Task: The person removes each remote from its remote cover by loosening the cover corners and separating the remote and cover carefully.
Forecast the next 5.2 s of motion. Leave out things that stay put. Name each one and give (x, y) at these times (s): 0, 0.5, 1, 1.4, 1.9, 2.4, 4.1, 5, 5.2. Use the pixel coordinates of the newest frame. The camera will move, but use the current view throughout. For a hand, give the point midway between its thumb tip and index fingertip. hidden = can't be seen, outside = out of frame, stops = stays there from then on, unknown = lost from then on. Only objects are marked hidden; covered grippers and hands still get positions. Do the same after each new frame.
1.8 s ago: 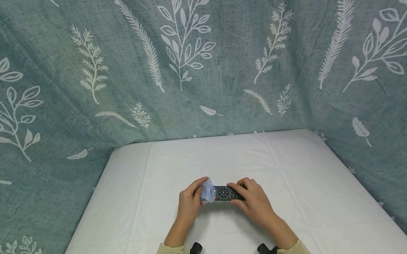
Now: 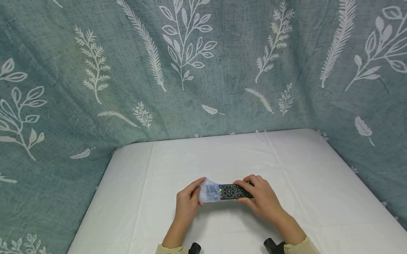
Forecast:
black remote control: (230, 191) (230, 190) (230, 191) (230, 190) (233, 190) (235, 190) (263, 182) (248, 186) (246, 187)
translucent pale blue remote cover: (209, 191) (209, 191) (208, 191) (208, 190) (209, 191) (208, 191) hidden (193, 189) (194, 189)
right hand: (239, 188) (240, 188) (240, 187) (240, 187) (242, 188) (243, 187) (266, 180) (256, 184) (254, 184)

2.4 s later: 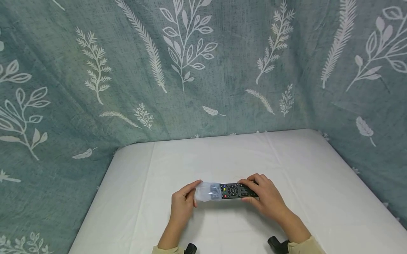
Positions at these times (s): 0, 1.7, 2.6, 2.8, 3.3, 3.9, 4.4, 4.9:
black remote control: (235, 190) (263, 183) (248, 187) (246, 187) (246, 185) (246, 188) stops
translucent pale blue remote cover: (208, 191) hidden (193, 189) (195, 189) (198, 194) (195, 194) stops
right hand: (243, 188) (266, 181) (256, 184) (255, 185) (255, 183) (254, 186) (255, 189) (258, 186)

